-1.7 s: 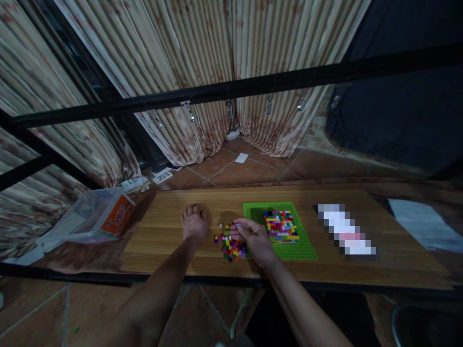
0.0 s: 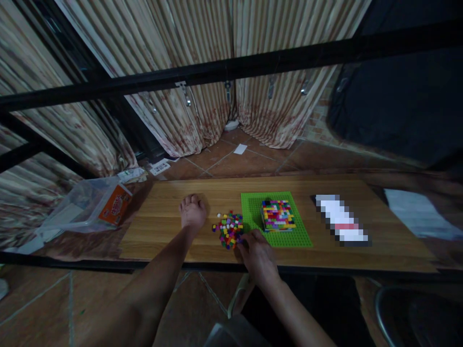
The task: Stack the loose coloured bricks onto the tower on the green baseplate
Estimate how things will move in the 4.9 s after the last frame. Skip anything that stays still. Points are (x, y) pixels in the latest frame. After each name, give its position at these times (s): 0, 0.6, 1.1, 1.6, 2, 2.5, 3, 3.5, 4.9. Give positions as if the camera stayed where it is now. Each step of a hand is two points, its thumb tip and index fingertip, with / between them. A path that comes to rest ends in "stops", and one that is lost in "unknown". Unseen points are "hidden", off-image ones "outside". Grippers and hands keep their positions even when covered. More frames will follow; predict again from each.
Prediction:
small purple brick: hidden (276, 246) (301, 250) (297, 219) (291, 217) (292, 217) (292, 217) hidden hidden
right hand: (242, 244)/(239, 242) (275, 247)/(272, 243) (302, 250)/(296, 244) (301, 221)/(295, 220) (294, 218)/(288, 217) (293, 219)/(292, 216) (293, 218)/(294, 216) (303, 231)/(299, 230) (237, 245)/(231, 248)

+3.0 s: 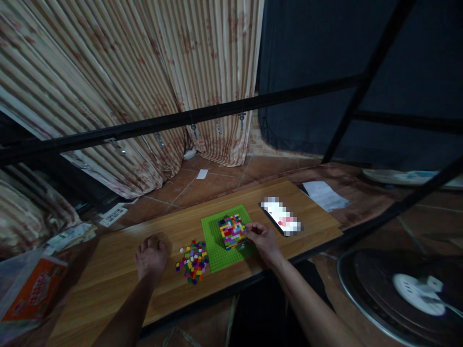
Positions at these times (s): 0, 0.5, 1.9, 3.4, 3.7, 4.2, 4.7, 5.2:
right hand: (243, 231)/(246, 228) (254, 239)/(254, 239) (204, 278)/(199, 283) (246, 232)/(247, 235) (247, 232)/(247, 236) (247, 233)/(246, 236) (246, 232)/(245, 234) (246, 228)/(244, 231)

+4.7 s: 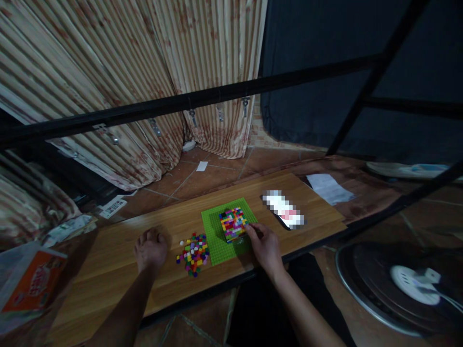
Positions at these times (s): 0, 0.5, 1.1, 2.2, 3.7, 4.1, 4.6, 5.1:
small pink brick: hidden hidden hidden hidden (246, 235) (246, 227) stops
right hand: (248, 226)/(247, 227) (247, 222)/(245, 224) (252, 223)/(248, 229) (252, 227)/(251, 226) (248, 240)/(243, 237) (248, 231)/(245, 229) (245, 227)/(249, 225) (244, 225)/(247, 224)

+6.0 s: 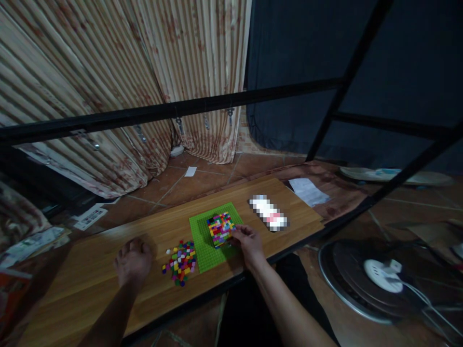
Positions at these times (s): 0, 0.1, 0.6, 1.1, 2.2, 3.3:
right hand: (231, 230)/(236, 229) (232, 231)/(236, 230) (235, 233)/(237, 230) (233, 231)/(234, 228) (213, 246)/(233, 220) (226, 239)/(238, 208)

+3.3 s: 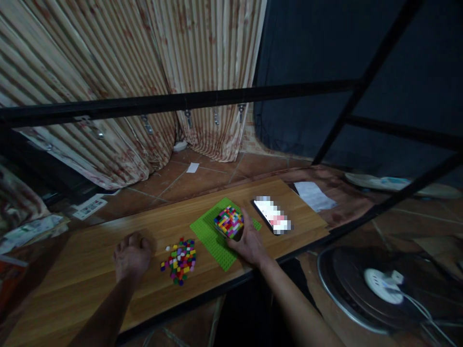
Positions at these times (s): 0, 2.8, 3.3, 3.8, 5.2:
small coloured brick: hidden hidden hidden (215, 254) (239, 221)
right hand: (228, 239)/(242, 208) (191, 262)/(183, 265) (203, 262)/(195, 263) (215, 256)/(208, 253) (240, 222)/(239, 220)

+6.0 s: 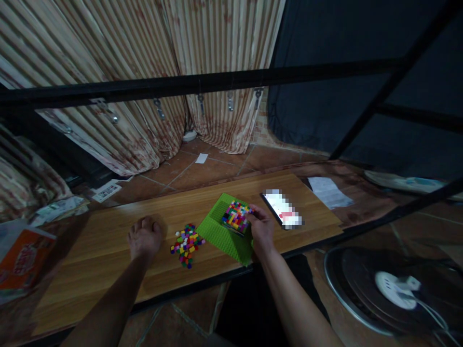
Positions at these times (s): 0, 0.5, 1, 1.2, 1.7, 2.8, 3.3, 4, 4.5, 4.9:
right hand: (246, 213)/(248, 207) (246, 214)/(250, 207) (216, 245)/(208, 241) (208, 245)/(199, 243) (206, 244)/(200, 246) (250, 214)/(248, 213) (249, 212)/(251, 207) (248, 212)/(249, 207) (254, 221)/(254, 218) (200, 269)/(193, 271)

